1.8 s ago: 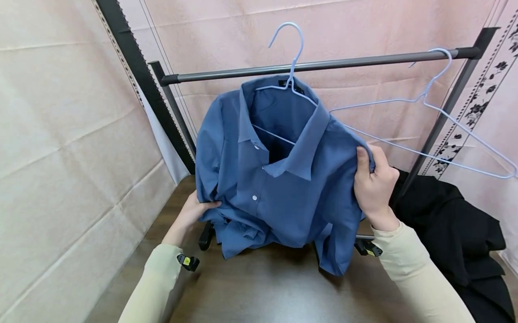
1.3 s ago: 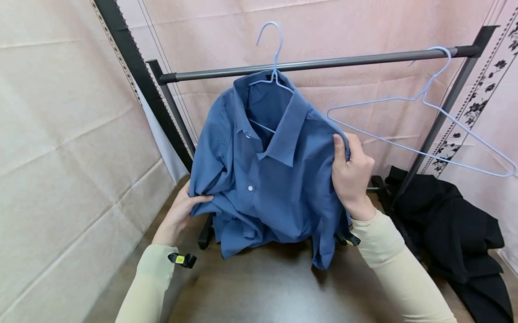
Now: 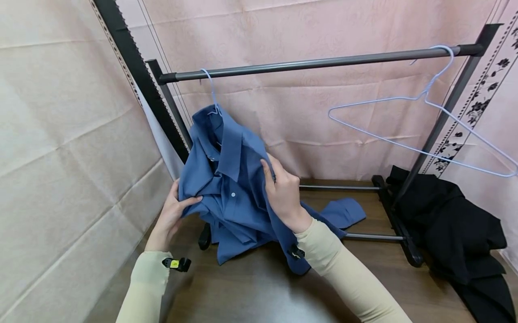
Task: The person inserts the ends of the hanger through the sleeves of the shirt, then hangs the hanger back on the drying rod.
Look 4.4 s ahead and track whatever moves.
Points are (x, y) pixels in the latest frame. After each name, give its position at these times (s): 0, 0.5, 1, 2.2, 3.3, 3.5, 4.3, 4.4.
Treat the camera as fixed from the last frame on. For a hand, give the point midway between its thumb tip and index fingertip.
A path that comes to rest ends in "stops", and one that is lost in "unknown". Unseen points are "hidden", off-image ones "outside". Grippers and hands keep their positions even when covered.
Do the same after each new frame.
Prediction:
blue collared shirt: (235, 188) (233, 189) (225, 188) (219, 181) (206, 182) (206, 184) (211, 194) (211, 194)
light blue wire hanger: (216, 107) (212, 106) (200, 103) (185, 104) stops
left hand: (192, 185) (193, 184) (189, 177) (188, 184) (149, 188) (146, 188) (269, 175) (286, 174)
right hand: (261, 159) (254, 162) (235, 163) (191, 183) (163, 225) (171, 233) (255, 205) (283, 195)

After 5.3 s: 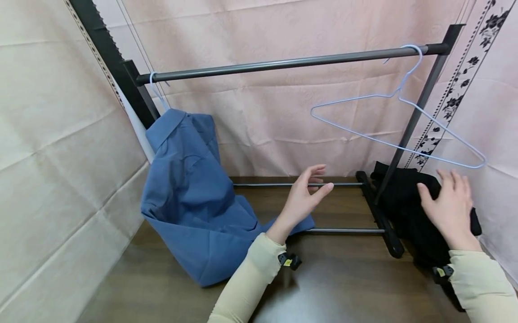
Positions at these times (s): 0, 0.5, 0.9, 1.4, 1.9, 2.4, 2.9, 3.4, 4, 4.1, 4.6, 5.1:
black shirt: (422, 217) (424, 224) (425, 221) (420, 222) (418, 235) (397, 230) (380, 195) (325, 184) (302, 218) (299, 224) (301, 225) (308, 229)
left hand: (329, 175) (369, 203) (390, 204) (395, 208) (405, 214) (405, 224) (366, 200) (307, 191) (285, 212) (284, 216) (275, 201) (286, 221)
right hand: (429, 177) (455, 203) (448, 210) (443, 218) (436, 217) (402, 202) (368, 187) (306, 199) (290, 225) (293, 227) (319, 208) (332, 236)

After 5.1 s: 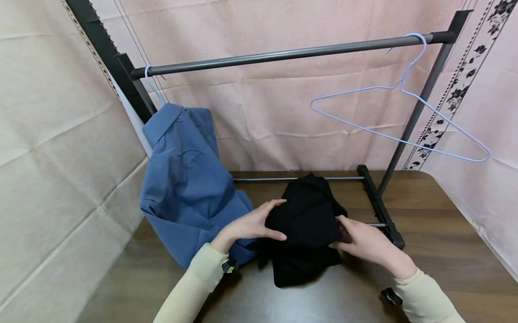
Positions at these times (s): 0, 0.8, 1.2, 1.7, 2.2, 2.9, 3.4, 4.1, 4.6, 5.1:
black shirt: (306, 226) (294, 212) (297, 184) (292, 216) (294, 218) (296, 223) (301, 208) (310, 192) (304, 222) (316, 225)
left hand: (285, 217) (268, 183) (257, 145) (261, 195) (261, 199) (277, 219) (260, 186) (200, 136) (215, 190) (263, 183)
right hand: (332, 232) (347, 186) (358, 140) (336, 204) (343, 205) (330, 209) (350, 180) (413, 120) (388, 203) (393, 201)

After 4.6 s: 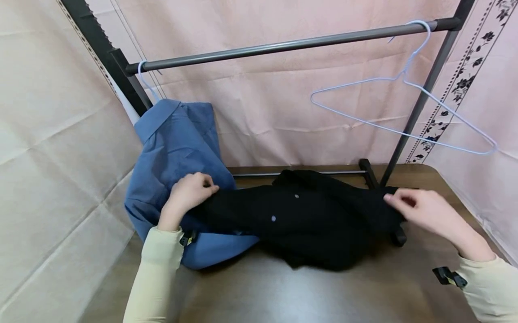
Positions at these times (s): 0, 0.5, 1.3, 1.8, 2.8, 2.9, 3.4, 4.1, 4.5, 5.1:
black shirt: (303, 218) (317, 221) (317, 223) (318, 223) (304, 184) (304, 177) (315, 148) (325, 168) (310, 206) (293, 229)
left hand: (214, 187) (263, 179) (295, 185) (300, 186) (267, 132) (264, 124) (268, 91) (268, 135) (252, 198) (239, 259)
right hand: (389, 199) (395, 196) (391, 208) (388, 203) (395, 146) (396, 137) (424, 88) (419, 129) (383, 189) (356, 253)

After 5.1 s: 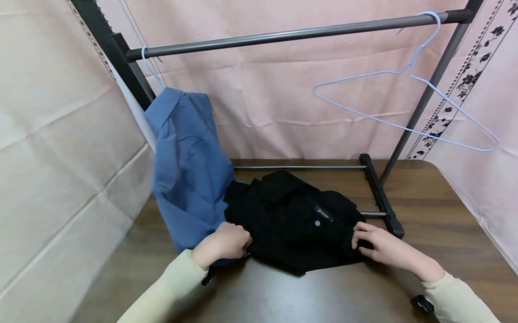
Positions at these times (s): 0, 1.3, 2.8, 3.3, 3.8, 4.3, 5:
black shirt: (293, 223) (309, 234) (316, 235) (312, 229) (312, 230) (309, 237) (310, 238)
left hand: (239, 251) (316, 206) (282, 191) (284, 174) (276, 181) (257, 185) (263, 192)
right hand: (354, 247) (341, 240) (353, 183) (341, 160) (338, 166) (327, 197) (329, 186)

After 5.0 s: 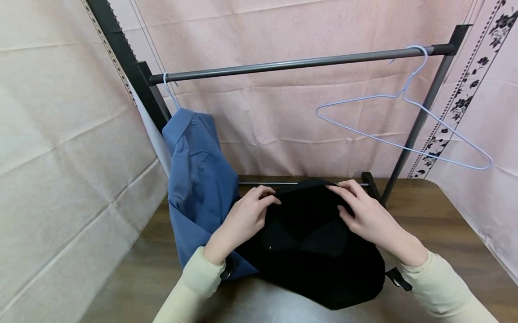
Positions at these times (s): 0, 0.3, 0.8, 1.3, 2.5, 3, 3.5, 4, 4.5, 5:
left hand: (269, 203) (268, 199) (269, 200) (266, 201) (272, 209) (273, 194) stops
right hand: (332, 197) (339, 197) (334, 200) (342, 199) (333, 205) (328, 204) (327, 205) (348, 193) (410, 123) (420, 96)

